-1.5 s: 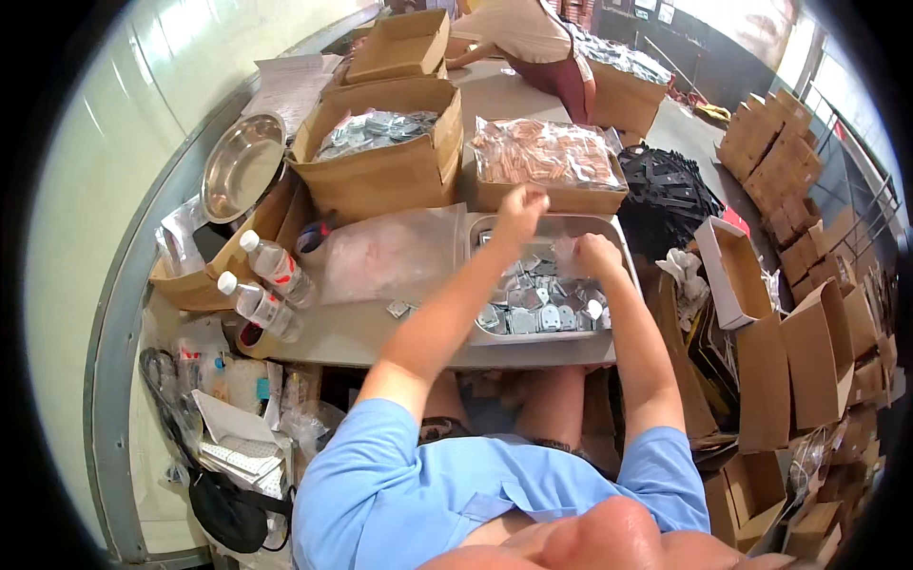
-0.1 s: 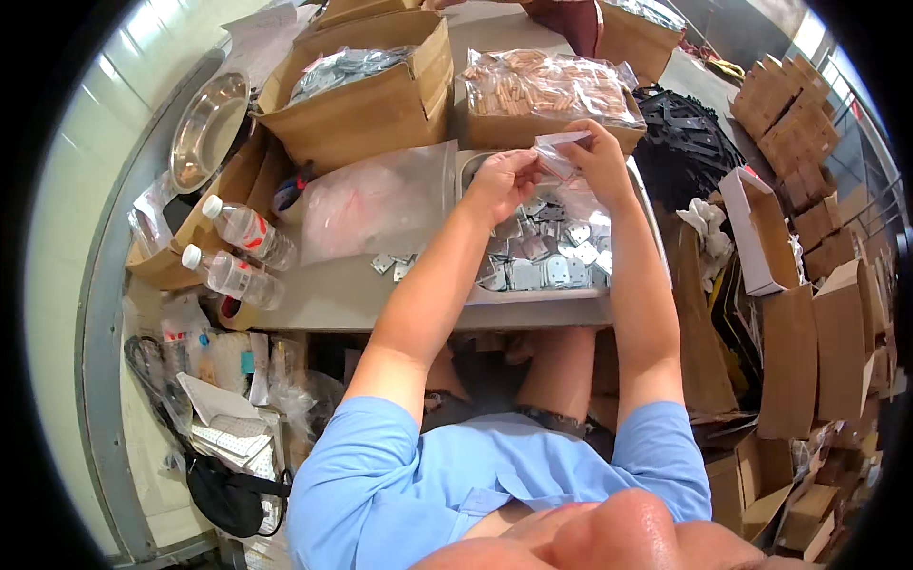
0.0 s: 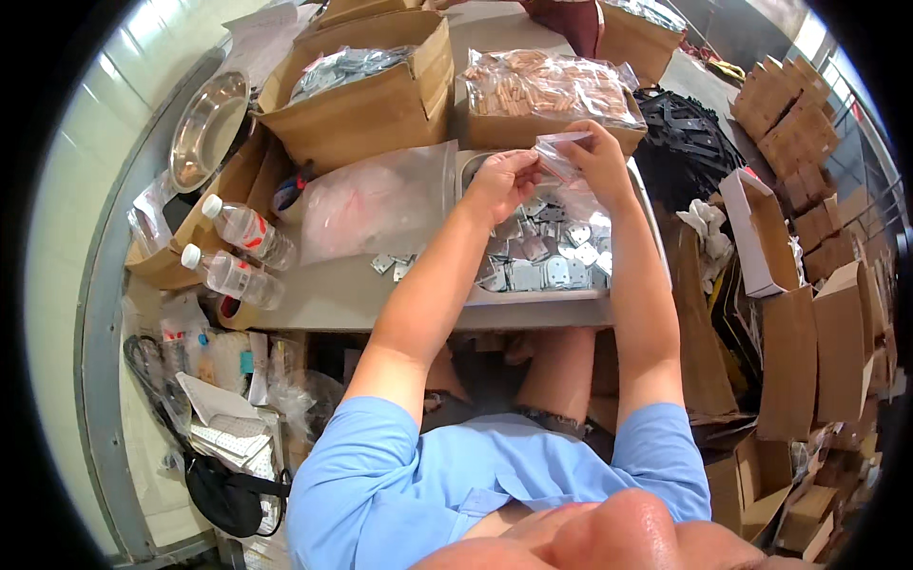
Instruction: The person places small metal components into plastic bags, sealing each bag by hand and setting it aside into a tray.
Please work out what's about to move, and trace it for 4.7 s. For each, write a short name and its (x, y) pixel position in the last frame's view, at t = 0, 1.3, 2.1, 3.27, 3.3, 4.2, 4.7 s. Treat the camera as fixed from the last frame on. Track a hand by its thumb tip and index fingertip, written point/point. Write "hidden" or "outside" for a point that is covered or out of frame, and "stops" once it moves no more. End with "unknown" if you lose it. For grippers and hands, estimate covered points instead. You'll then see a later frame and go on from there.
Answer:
small clear zip bag: (558, 158) (536, 169) (482, 168) (501, 194) (502, 196) (474, 187) (496, 203)
bunch of small metal plates: hidden hidden (535, 204) (544, 155) (536, 164) (471, 210) hidden
bunch of small metal plates: hidden hidden hidden hidden hidden (503, 219) (507, 168)
left hand: (532, 152)/(539, 157) (537, 180)/(536, 148) (507, 171)/(501, 144) (517, 205)/(522, 182) (519, 205)/(525, 185) (492, 168)/(497, 151) (512, 203)/(521, 179)
right hand: (558, 147)/(563, 135) (536, 179)/(532, 163) (526, 222)/(539, 200) (535, 169)/(534, 152) (532, 170)/(530, 151) (500, 234)/(498, 212) (514, 173)/(511, 161)

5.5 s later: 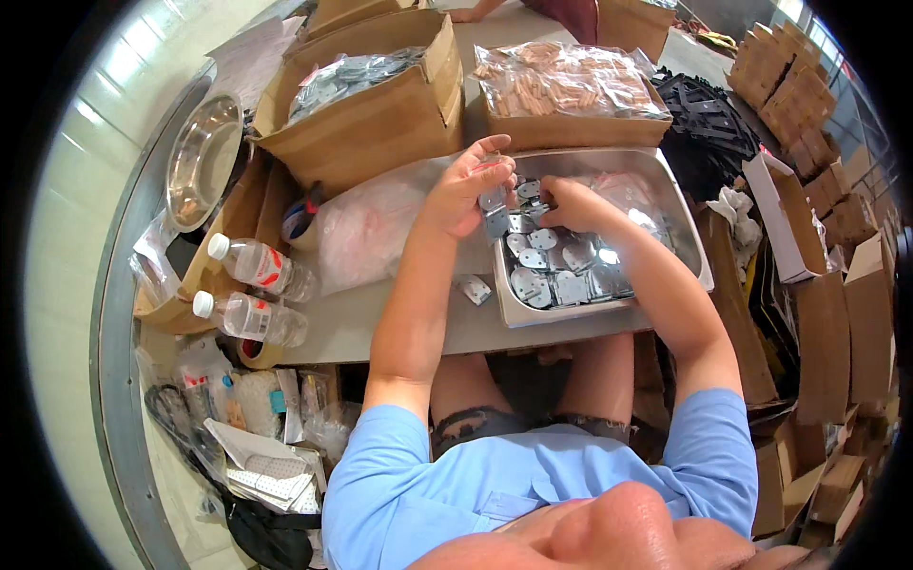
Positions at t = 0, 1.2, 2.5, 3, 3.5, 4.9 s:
small clear zip bag: (494, 204) (524, 219) (532, 195) (407, 73) hidden hidden
small clear zip bag: hidden hidden hidden (601, 187) (579, 167) (529, 189)
bunch of small metal plates: (541, 208) (529, 180) hidden hidden hidden hidden
left hand: (506, 167)/(507, 142) (537, 200)/(542, 164) (526, 174)/(526, 178) (386, 57)/(392, 63) (537, 170)/(534, 158) (519, 180)/(512, 190)
right hand: (543, 222)/(546, 198) (546, 179)/(538, 169) (544, 184)/(545, 174) (597, 168)/(604, 160) (602, 185)/(593, 165) (533, 177)/(533, 170)

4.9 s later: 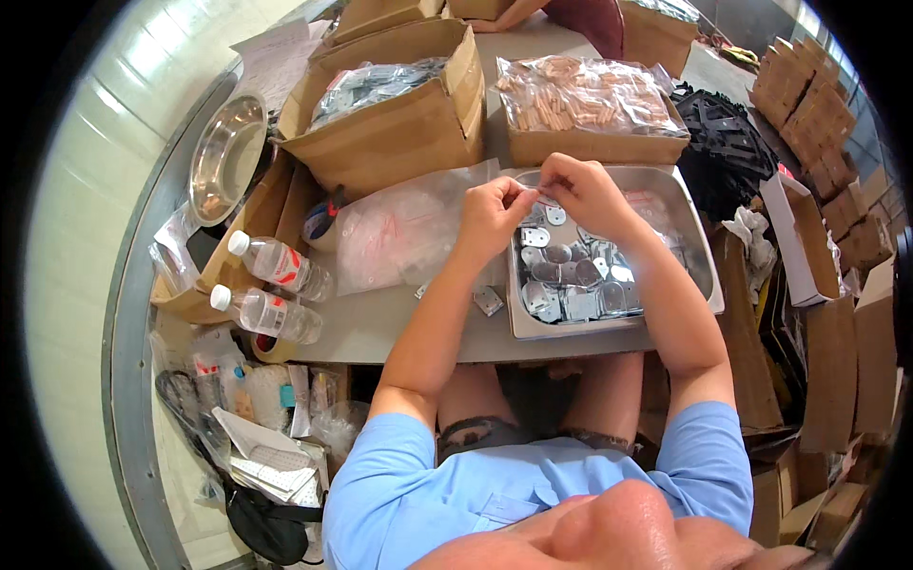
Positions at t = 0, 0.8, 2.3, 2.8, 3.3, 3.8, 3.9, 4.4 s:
small clear zip bag: (544, 204) (512, 190) (516, 221) (530, 236) (504, 222) (527, 235) stops
bunch of small metal plates: hidden hidden (517, 241) (529, 256) hidden hidden hidden hidden
bunch of small metal plates: hidden hidden (545, 227) (534, 173) hidden hidden hidden hidden
bunch of small metal plates: hidden hidden hidden hidden (537, 229) (547, 169) (549, 167) (554, 164)
left hand: (534, 194)/(527, 204) (524, 199)/(509, 164) (524, 191)/(531, 181) (550, 221)/(554, 200) (513, 189)/(518, 171) (544, 221)/(549, 198) (547, 224)/(552, 201) (551, 226)/(554, 200)
right hand: (547, 192)/(548, 185) (538, 193)/(530, 180) (562, 236)/(539, 215) (548, 169)/(541, 159) (534, 244)/(539, 228) (554, 180)/(557, 182) (555, 172)/(555, 175) (553, 172)/(551, 164)

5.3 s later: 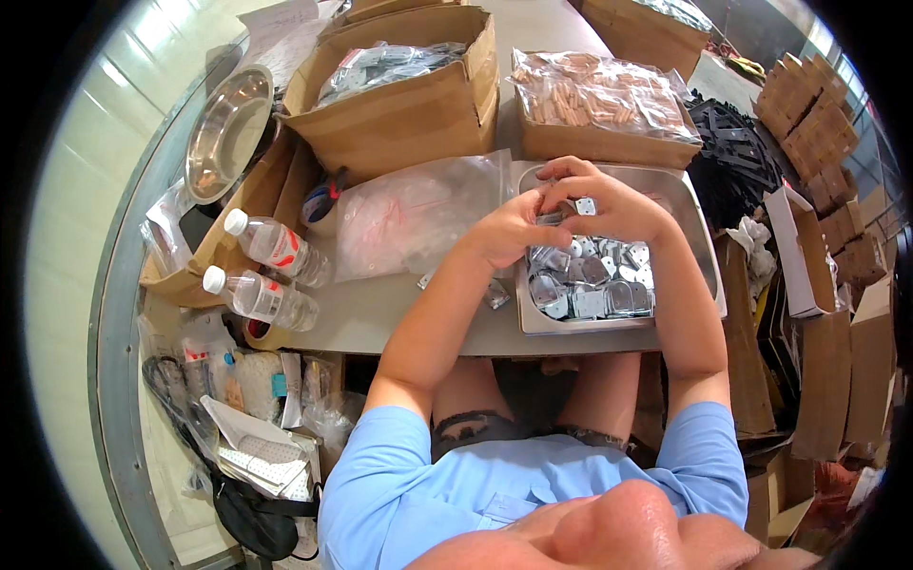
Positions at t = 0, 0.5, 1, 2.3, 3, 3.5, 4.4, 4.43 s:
small clear zip bag: (546, 237) (559, 205) (559, 213) (549, 199) (545, 196) (383, 40) hidden hidden
left hand: (568, 241)/(576, 198) (558, 193)/(557, 184) (552, 186)/(553, 191) (531, 171)/(532, 177) (520, 163)/(523, 169) (369, 38)/(366, 34) (558, 194)/(558, 189) (560, 195)/(561, 190)
right hand: (565, 226)/(558, 213) (569, 193)/(571, 187) (561, 201)/(568, 198) (573, 190)/(577, 187) (582, 188)/(586, 186) (636, 211)/(644, 200) (644, 176)/(639, 170) (641, 172)/(636, 166)

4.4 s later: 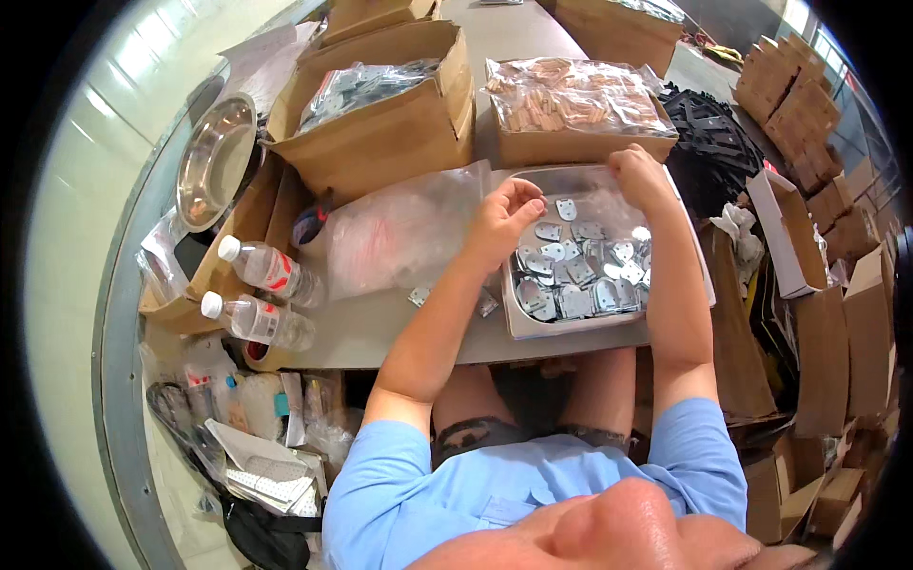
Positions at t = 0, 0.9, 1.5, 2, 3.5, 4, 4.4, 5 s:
small clear zip bag: (602, 184) (521, 194) (516, 198) (493, 187) (517, 219) (512, 224) (529, 238) (509, 237)
bunch of small metal plates: hidden hidden hidden hidden (554, 213) (541, 254) (537, 180) hidden
left hand: (538, 200)/(539, 195) (518, 185)/(521, 195) (522, 198)/(511, 173) (519, 196)/(498, 162) (513, 190)/(525, 185) (516, 198)/(516, 174) (544, 239)/(550, 210) (519, 206)/(524, 184)
right hand: (619, 170)/(613, 165) (533, 193)/(532, 174) (529, 203)/(522, 191) (556, 239)/(556, 222) (555, 226)/(554, 206) (553, 281)/(548, 263) (542, 181)/(535, 175) (560, 258)/(547, 237)

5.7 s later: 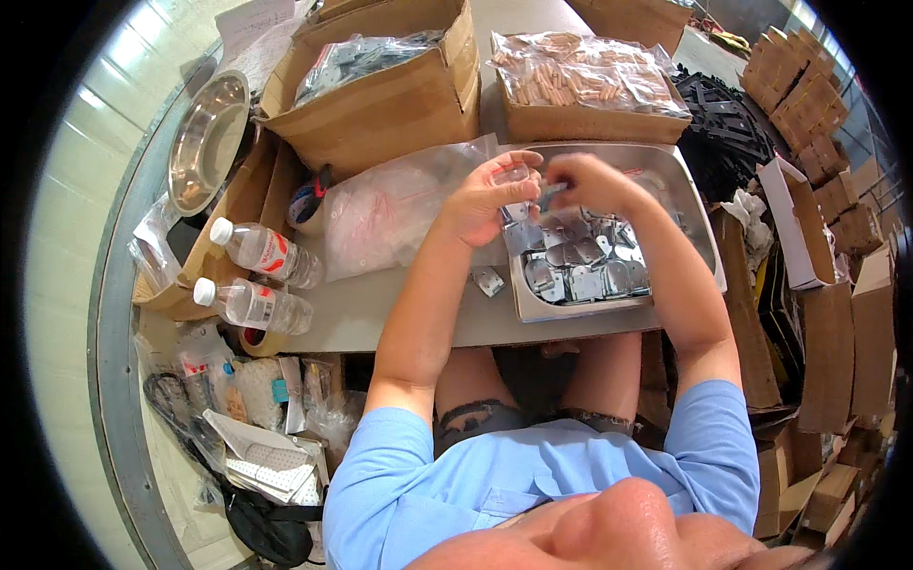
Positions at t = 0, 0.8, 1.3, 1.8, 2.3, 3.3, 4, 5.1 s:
small clear zip bag: (519, 212) (534, 228) (544, 180) (543, 197) (550, 208) (533, 182) hidden hidden
small clear zip bag: hidden hidden hidden hidden hidden hidden (553, 156) (529, 167)
bunch of small metal plates: (551, 192) (531, 192) hidden hidden hidden hidden hidden hidden
left hand: (532, 185)/(538, 160) (550, 201)/(555, 174) (537, 170)/(534, 161) (528, 169)/(531, 172) (537, 175)/(537, 181) (507, 150)/(504, 156) (555, 172)/(555, 177) (537, 174)/(526, 182)
right hand: (555, 207)/(555, 188) (547, 189)/(544, 186) (556, 159)/(558, 152) (549, 186)/(549, 175) (551, 190)/(550, 184) (573, 172)/(573, 165) (573, 152)/(562, 135) (549, 173)/(544, 171)

